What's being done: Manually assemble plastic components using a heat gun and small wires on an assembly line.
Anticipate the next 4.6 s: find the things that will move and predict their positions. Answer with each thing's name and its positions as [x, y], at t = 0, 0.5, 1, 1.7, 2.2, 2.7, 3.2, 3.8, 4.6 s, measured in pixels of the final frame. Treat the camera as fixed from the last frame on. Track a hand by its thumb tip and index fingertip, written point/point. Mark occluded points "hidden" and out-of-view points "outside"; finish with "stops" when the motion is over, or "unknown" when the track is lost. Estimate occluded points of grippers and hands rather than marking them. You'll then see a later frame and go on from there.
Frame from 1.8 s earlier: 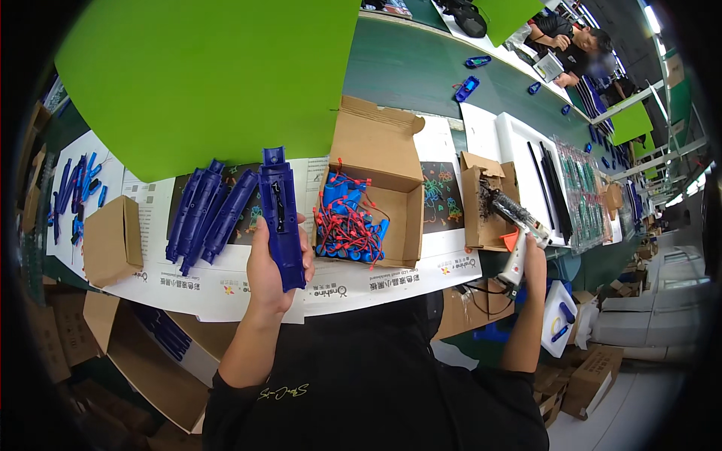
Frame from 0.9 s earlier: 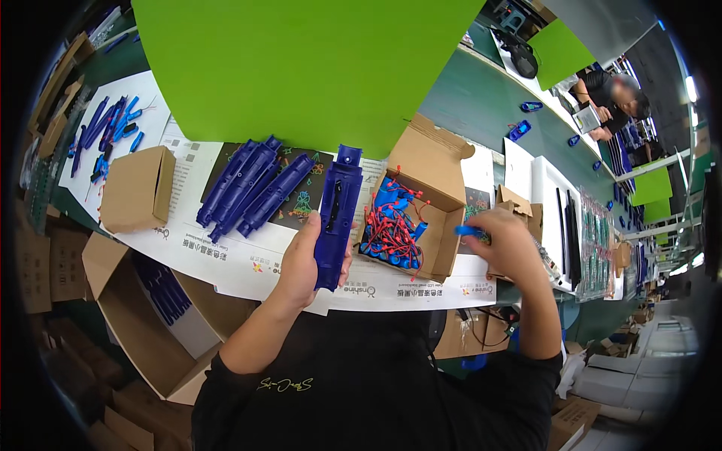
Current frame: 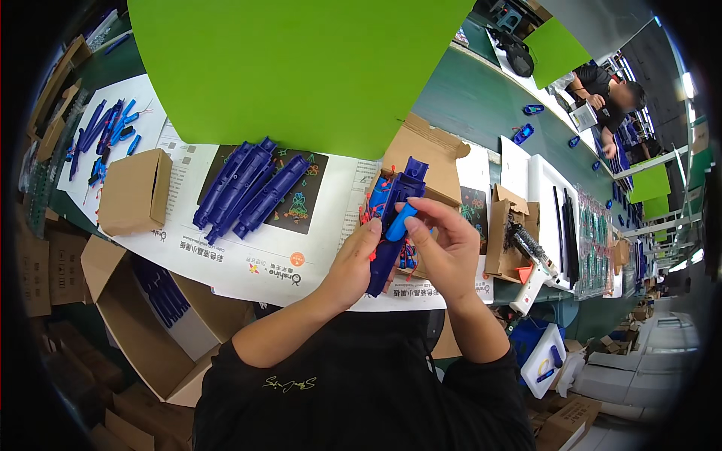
white hot glue gun: [535, 258] [535, 258] [535, 258] [535, 258] [535, 258] [535, 258] [538, 260] [570, 271] [523, 271]
dark blue plastic shell: [395, 225] [404, 227] [404, 236] [513, 103] [521, 123] stops
dark blue plastic shell: [271, 196] [271, 196] [271, 196] [286, 187] [302, 190] [450, 249] [390, 227] [374, 228] [401, 238]
blue battery with red wire: [400, 222] [412, 231] [402, 231] [518, 100] [526, 121] stops
left hand: [369, 213]/[400, 243] [377, 217]/[405, 241] [380, 226]/[405, 246] [311, 200]/[299, 163] [307, 203]/[310, 193] [460, 252]/[462, 230] [388, 220]/[401, 209] [358, 210]/[388, 221] [393, 222]/[412, 237]
right hand: [409, 225]/[410, 202] [420, 230]/[422, 208] [409, 230]/[413, 209] [515, 90]/[508, 92] [475, 104]/[476, 105] [457, 287]/[444, 291] [521, 279]/[527, 285] [547, 298]/[553, 280] [494, 321]/[487, 302]

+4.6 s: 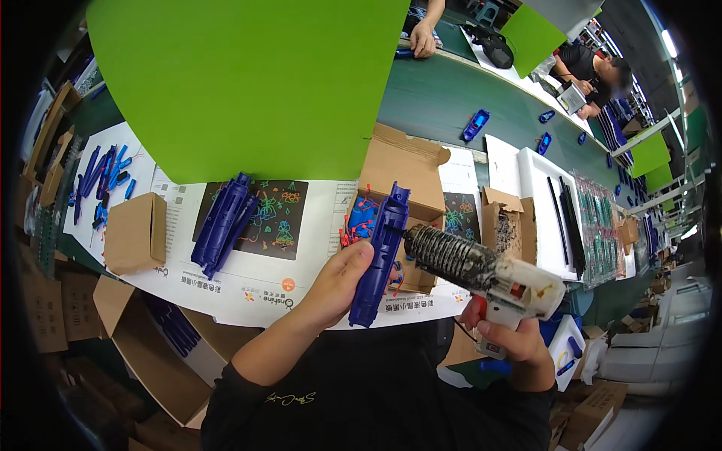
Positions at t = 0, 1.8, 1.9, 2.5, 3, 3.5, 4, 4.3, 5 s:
white hot glue gun: [496, 280] [533, 262] [534, 264] [523, 265] stops
dark blue plastic shell: [380, 255] [306, 239] [310, 242] [336, 261] [370, 261] [374, 262] [364, 267] [389, 224] [440, 116]
blue battery with red wire: [415, 246] [415, 246] [415, 246] [412, 253] [399, 252] [375, 254] [359, 256] [382, 229] [446, 111]
left hand: [367, 242]/[392, 253] [269, 229]/[312, 216] [275, 231]/[316, 218] [317, 248]/[349, 265] [359, 250]/[383, 257] [364, 255]/[386, 252] [376, 262]/[384, 257] [371, 256]/[366, 231] [244, 231]/[237, 220]
right hand: [484, 329]/[474, 311] [542, 275]/[530, 292] [540, 275]/[530, 298] [425, 250]/[417, 246] [411, 243]/[406, 222] [380, 249]/[382, 228] [417, 237]/[412, 209] [397, 188]/[387, 181] [475, 101]/[471, 102]

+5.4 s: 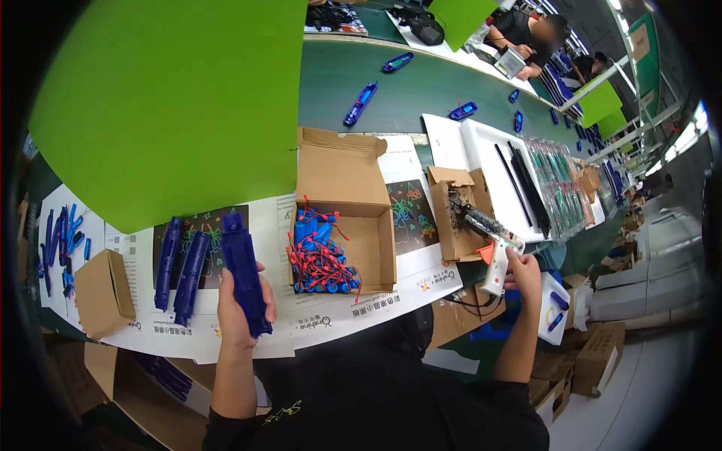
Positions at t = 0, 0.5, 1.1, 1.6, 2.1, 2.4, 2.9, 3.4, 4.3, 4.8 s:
white hot glue gun: [495, 235] [493, 224] [471, 266] [430, 266] [430, 290] [438, 270] [435, 261] [519, 213] [490, 233] [481, 233]
dark blue plastic shell: [245, 276] [241, 286] [302, 266] [312, 268] [313, 265] [315, 266] [318, 269] [240, 269] [222, 284] [254, 276]
left hand: [219, 270]/[255, 269] [218, 282]/[255, 276] [274, 250]/[319, 255] [287, 249]/[326, 266] [286, 250]/[328, 257] [286, 250]/[330, 257] [292, 250]/[331, 262] [214, 264]/[257, 257] [198, 280]/[235, 273] [224, 271]/[267, 267]
right hand: [509, 250]/[516, 262] [495, 258]/[492, 248] [473, 328]/[451, 293] [435, 322]/[416, 299] [437, 332]/[428, 321] [444, 328]/[435, 310] [452, 316]/[425, 274] [523, 264]/[509, 232] [504, 248]/[498, 265] [341, 237]/[323, 231]

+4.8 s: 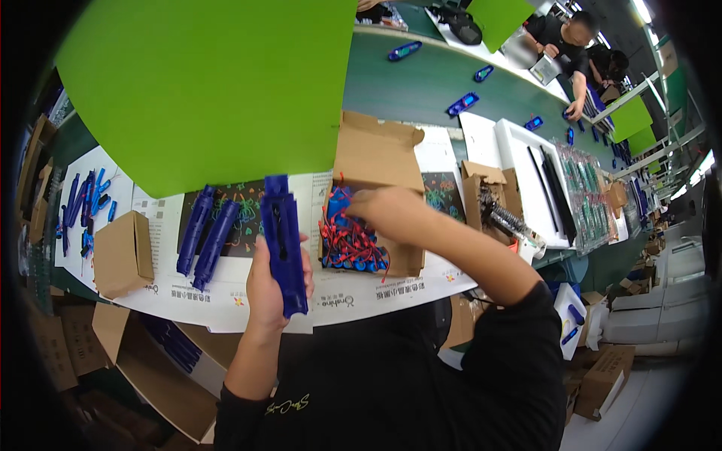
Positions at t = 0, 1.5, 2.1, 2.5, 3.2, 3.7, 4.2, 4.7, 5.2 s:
dark blue plastic shell: [284, 246] [346, 236] [336, 252] [344, 271] [330, 279] hidden hidden hidden [432, 88]
blue battery with red wire: hidden [344, 227] [335, 244] [343, 270] [326, 277] hidden hidden hidden [433, 83]
left hand: [254, 238]/[298, 239] [317, 222]/[356, 234] [352, 238]/[360, 235] [384, 264]/[390, 257] [381, 274]/[390, 244] [101, 245]/[95, 236] [73, 236]/[64, 236] [96, 217]/[88, 217] [81, 288]/[80, 281]
right hand: [373, 218]/[356, 211] [344, 232]/[345, 208] [387, 226]/[370, 208] [375, 235]/[355, 225] [359, 257]/[344, 239] [491, 160]/[474, 150] [566, 171]/[562, 163] [566, 165]/[565, 156] [430, 72]/[432, 74]

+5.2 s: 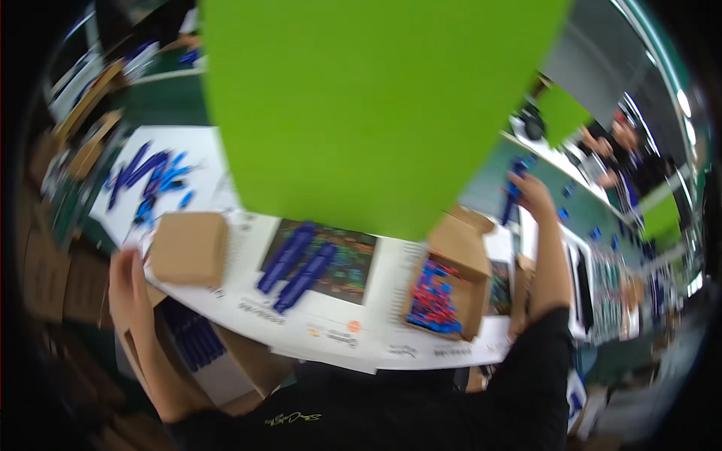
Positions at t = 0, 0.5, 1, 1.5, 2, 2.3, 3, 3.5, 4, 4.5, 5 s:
white hot glue gun: [541, 320] [541, 320] [541, 320] [544, 316] [557, 315] [580, 324] [578, 328] [536, 329] [530, 336] [524, 345] [526, 331]
dark blue plastic shell: [513, 193] [465, 178] [531, 208] stops
dark blue plastic shell: [306, 277] [306, 277] [308, 271] [359, 284] [345, 289] [304, 305] [444, 300] [457, 306] [460, 307] [458, 305] [455, 313]
blue battery with red wire: [514, 188] [467, 172] [535, 206] stops
left hand: [135, 259]/[134, 250] [274, 341]/[275, 330] [310, 285]/[303, 273] [346, 304]/[352, 284] [331, 303]/[329, 272] [298, 309]/[272, 276] [436, 265]/[458, 274] [454, 274]/[469, 284] [457, 273]/[471, 282] [454, 274]/[468, 282] [451, 283]/[467, 289]
right hand: [509, 174]/[509, 175] [470, 165]/[471, 165] [604, 295]/[597, 290] [546, 333]/[538, 339] [549, 337]/[550, 328] [566, 349]/[571, 332] [565, 361]/[564, 341] [524, 364]/[522, 352] [518, 370]/[517, 356] [520, 376]/[518, 358] [525, 364]/[521, 343]

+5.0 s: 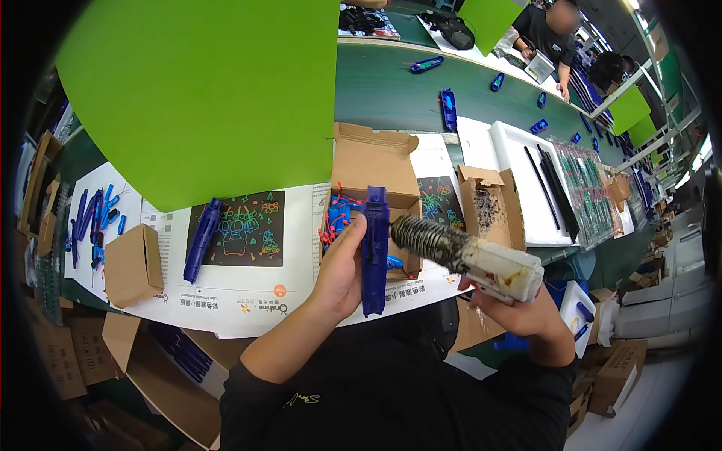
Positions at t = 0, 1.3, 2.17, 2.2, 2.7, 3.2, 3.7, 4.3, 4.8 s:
white hot glue gun: [474, 257] [521, 230] stops
dark blue plastic shell: [375, 251] [281, 282] [358, 268] [358, 270] [364, 271] [362, 272] [354, 191] [392, 109] [392, 109]
dark blue plastic shell: [202, 240] [202, 240] [202, 240] [202, 240] [202, 240] [202, 240] [202, 240] [218, 251] [287, 237]
blue battery with red wire: hidden hidden [373, 272] [374, 271] [368, 265] [361, 258] [356, 190] [388, 102] [388, 102]
left hand: [358, 217]/[385, 219] [248, 257]/[279, 245] [342, 245]/[364, 236] [343, 246]/[364, 236] [347, 248]/[368, 240] [359, 261]/[368, 242] [308, 235]/[287, 202] [240, 271]/[227, 258] [291, 240]/[292, 234]
right hand: [481, 302]/[468, 275] [379, 227]/[364, 215] [375, 285]/[370, 248] [374, 285]/[369, 248] [364, 275]/[368, 252] [375, 271]/[363, 249] [360, 209]/[352, 198] [412, 75]/[414, 77] [560, 246]/[561, 254]

